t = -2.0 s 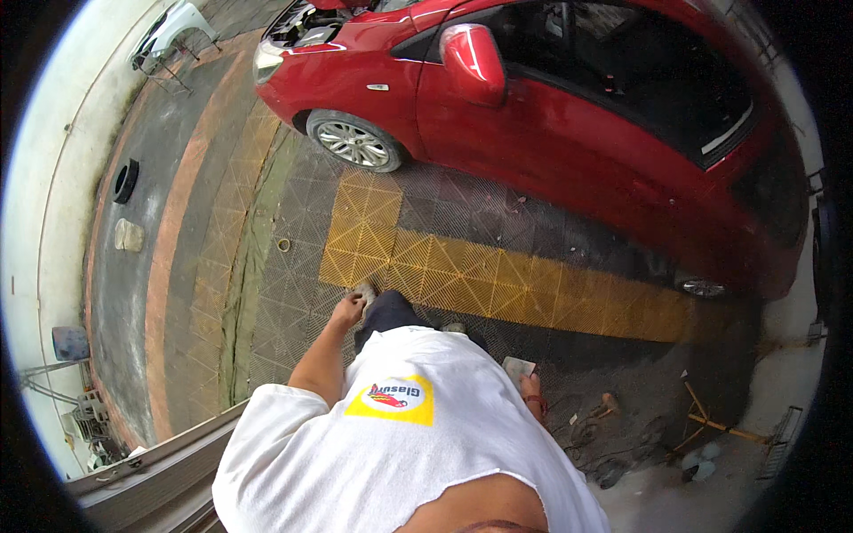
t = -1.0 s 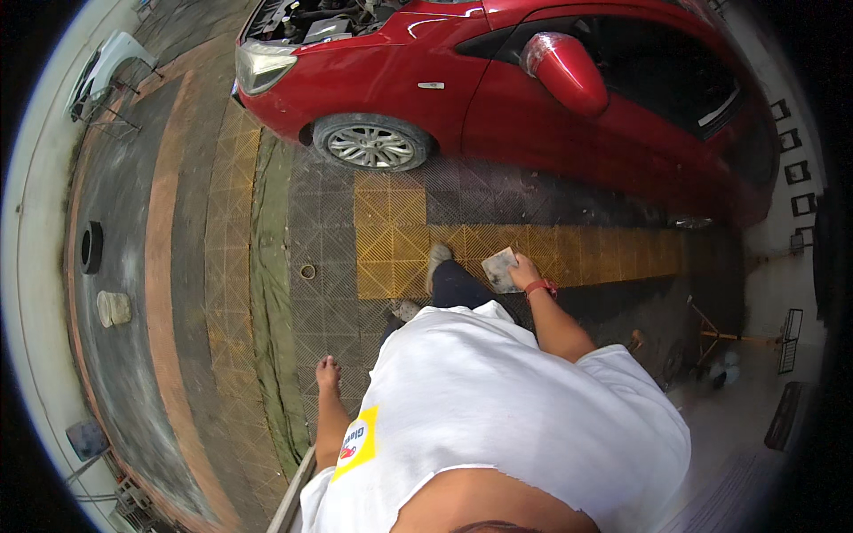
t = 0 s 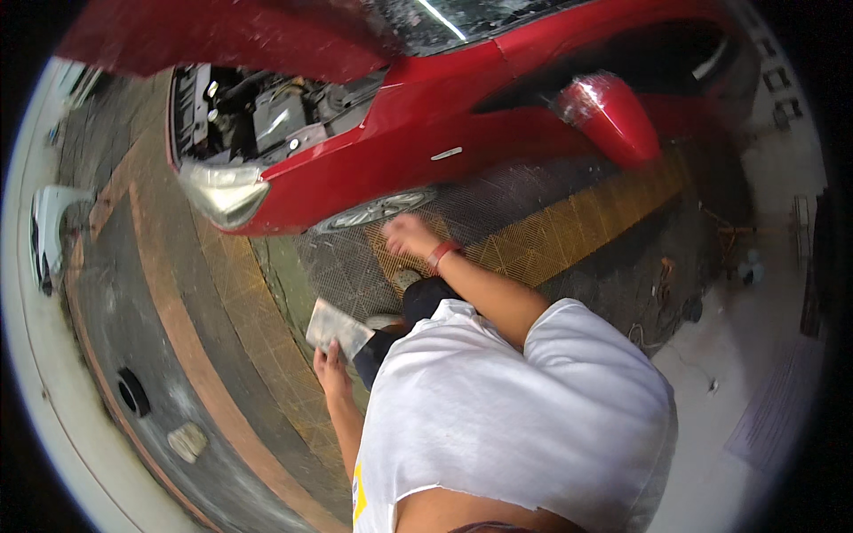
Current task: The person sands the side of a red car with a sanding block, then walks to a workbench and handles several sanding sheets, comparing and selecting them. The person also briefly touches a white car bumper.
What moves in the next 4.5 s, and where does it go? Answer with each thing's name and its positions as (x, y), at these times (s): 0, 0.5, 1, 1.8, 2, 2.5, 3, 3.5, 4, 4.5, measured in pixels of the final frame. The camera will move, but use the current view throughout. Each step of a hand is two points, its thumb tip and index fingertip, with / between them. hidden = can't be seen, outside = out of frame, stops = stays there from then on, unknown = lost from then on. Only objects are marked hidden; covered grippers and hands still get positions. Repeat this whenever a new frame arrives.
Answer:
gray sanding sheet with pink edge: (337, 329) (309, 326) (283, 322) (296, 423) (312, 438) (292, 421) (238, 403) (204, 381) (176, 350) (199, 422)
left hand: (333, 342)/(330, 335) (286, 378)/(282, 377) (277, 333)/(270, 330) (299, 428)/(294, 431) (317, 443)/(314, 447) (294, 427)/(291, 432) (237, 410)/(234, 415) (202, 386)/(199, 390) (174, 356)/(173, 353) (193, 424)/(194, 422)
right hand: (391, 222)/(392, 230) (496, 93)/(494, 98) (434, 235)/(436, 239) (427, 370)/(434, 365) (445, 384)/(453, 378) (403, 366)/(412, 360) (333, 296)/(344, 289) (312, 328)/(324, 326) (304, 427)/(312, 427) (204, 423)/(207, 416)

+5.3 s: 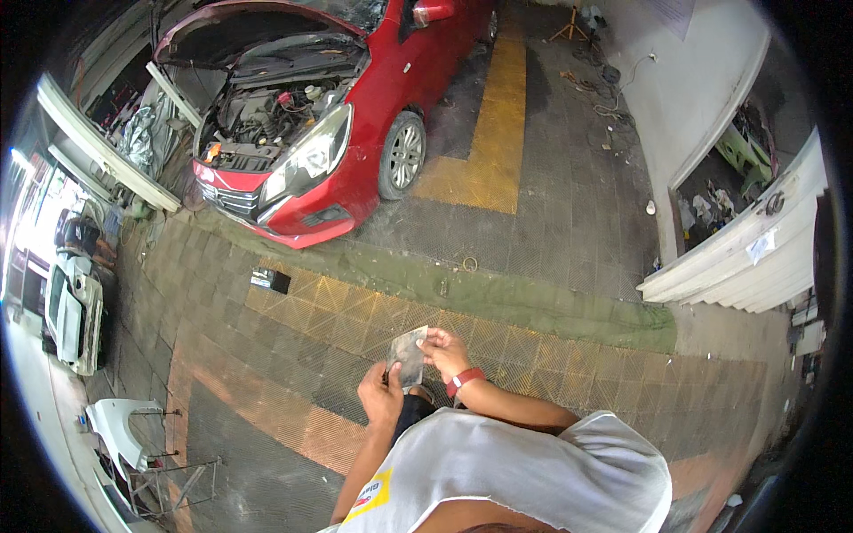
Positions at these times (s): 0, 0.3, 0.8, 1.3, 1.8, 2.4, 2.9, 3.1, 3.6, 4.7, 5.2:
gray sanding sheet with pink edge: (407, 357) (393, 365) (303, 378) (347, 423) (390, 418) (382, 417) (404, 380) (413, 351) (357, 359) (189, 397) (142, 367)
gray sanding sheet with pink patch: hidden hidden (371, 340) (406, 383) (453, 398) (441, 395) (441, 373) (448, 338) (382, 338) (194, 385) (146, 348)
left hand: (397, 366)/(389, 371) (378, 374)/(377, 382) (300, 387)/(292, 381) (346, 428)/(341, 417) (390, 427)/(382, 429) (383, 422)/(377, 419) (404, 394)/(405, 393) (418, 365)/(420, 360) (356, 361)/(376, 350) (179, 391)/(188, 380) (141, 367)/(142, 365)
right hand: (418, 339)/(420, 333) (404, 345)/(406, 338) (375, 312)/(363, 316) (409, 383)/(407, 376) (451, 405)/(453, 393) (438, 402)/(440, 390) (446, 365)/(461, 363) (446, 334)/(461, 324) (375, 330)/(381, 319) (182, 377)/(188, 370) (141, 342)/(145, 348)

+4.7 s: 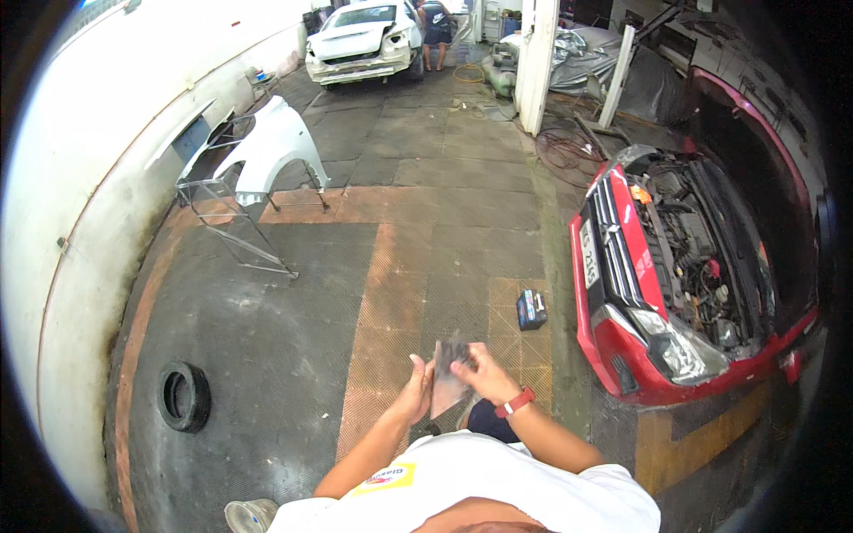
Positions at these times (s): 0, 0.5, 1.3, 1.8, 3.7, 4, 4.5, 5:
gray sanding sheet with pink edge: (429, 373) (413, 239) (349, 153) (337, 126) (318, 88) (312, 82) (311, 76) (290, 76)
gray sanding sheet with pink patch: (450, 376) (441, 233) (356, 153) (358, 111) (337, 90) (324, 85) (316, 75) (299, 72)
left hand: (436, 363)/(447, 354) (415, 241)/(414, 234) (350, 145)/(354, 149) (339, 124)/(342, 124) (320, 86)/(319, 90) (310, 81)/(310, 84) (313, 73)/(311, 77) (291, 74)/(287, 79)
right hand: (458, 361)/(461, 349) (444, 220)/(438, 228) (356, 141)/(358, 143) (359, 109)/(360, 114) (337, 87)/(339, 90) (325, 85)/(327, 88) (315, 74)/(315, 75) (296, 68)/(293, 73)

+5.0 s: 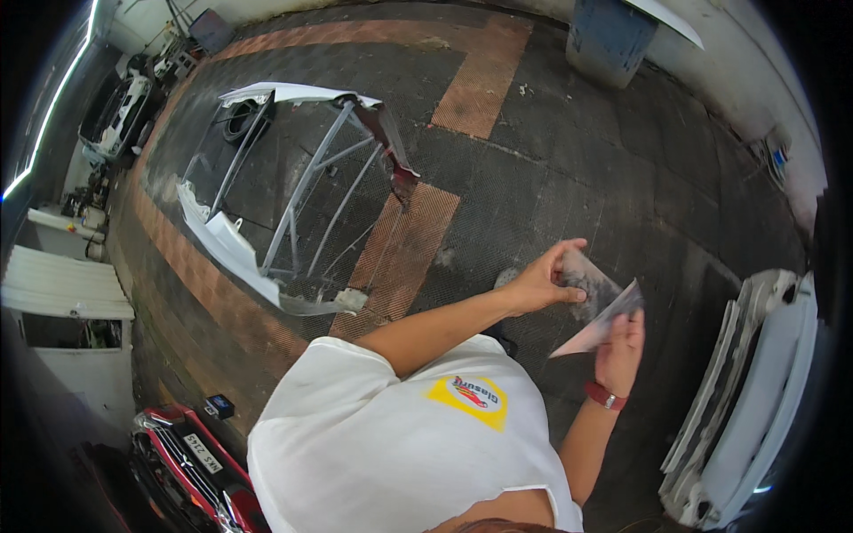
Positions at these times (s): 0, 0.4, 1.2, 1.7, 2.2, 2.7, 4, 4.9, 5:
gray sanding sheet with pink edge: (586, 282) (641, 210) (712, 144) (731, 131) (762, 145) (777, 151) hidden hidden (813, 206)
gray sanding sheet with pink patch: (602, 324) (661, 229) (719, 166) (748, 169) (765, 171) (780, 158) (814, 211) (814, 217) (815, 218)
left hand: (584, 292)/(591, 261) (647, 210)/(644, 224) (721, 163)/(714, 165) (733, 134)/(727, 133) (764, 142)/(761, 142) (778, 145)/(776, 146) unknown
right hand: (623, 314)/(622, 293) (663, 223)/(659, 219) (729, 164)/(727, 171) (756, 154)/(758, 144) (764, 168)/(762, 169) (781, 158)/(776, 162) unknown

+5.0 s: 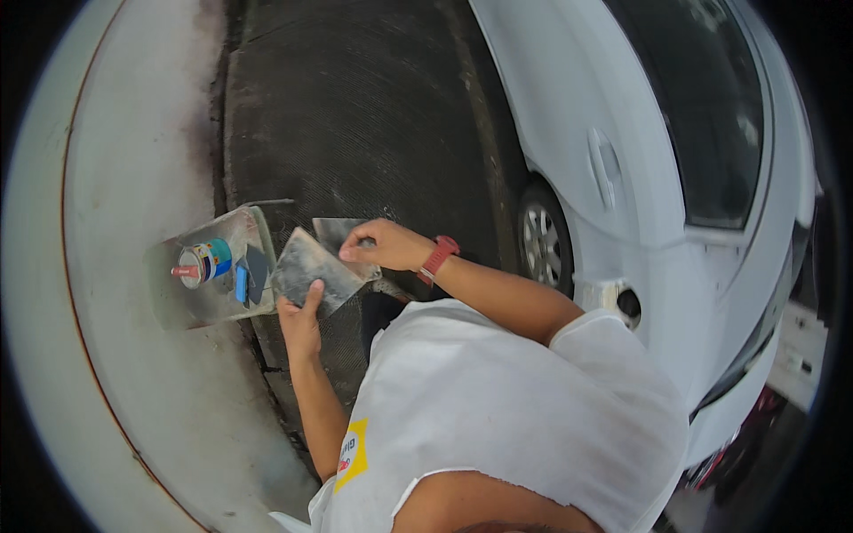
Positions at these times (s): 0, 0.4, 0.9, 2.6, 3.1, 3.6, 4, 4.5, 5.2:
gray sanding sheet with pink edge: (315, 273) (326, 281) (362, 324) (523, 460) (573, 457) (573, 450) (554, 450) (552, 444) (552, 442)
gray sanding sheet with pink patch: (344, 240) (390, 239) (379, 293) (544, 447) (591, 446) hidden hidden hidden hidden
left hand: (309, 282)/(296, 271) (324, 289)/(320, 269) (357, 329)/(354, 309) (498, 491)/(475, 477) unknown
right hand: (344, 260)/(351, 260) (403, 246)/(411, 216) (531, 265)/(557, 248) (533, 462)/(532, 459) (581, 458)/(581, 455) (575, 452)/(575, 446) (552, 462)/(553, 448) (552, 461)/(553, 444) (551, 459)/(550, 441)

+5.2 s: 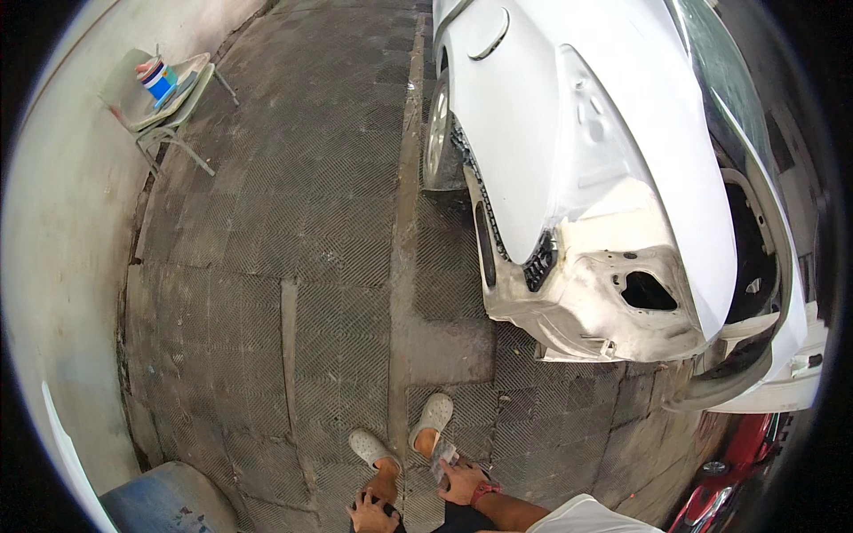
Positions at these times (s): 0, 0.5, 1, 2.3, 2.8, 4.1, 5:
gray sanding sheet with pink edge: (444, 460) (445, 460) (439, 460) (436, 463) (446, 450) (471, 406) (468, 405)
left hand: (394, 506)/(382, 494) (400, 512)/(388, 497) (399, 516)/(390, 506) (392, 516)/(383, 503) (398, 504)/(382, 486) (407, 369)/(401, 356) (404, 371)/(400, 354)
right hand: (439, 490)/(441, 458) (438, 494)/(442, 464) (438, 494)/(439, 463) (433, 497)/(435, 465) (443, 485)/(445, 451) (457, 438)/(470, 414) (455, 436)/(466, 413)

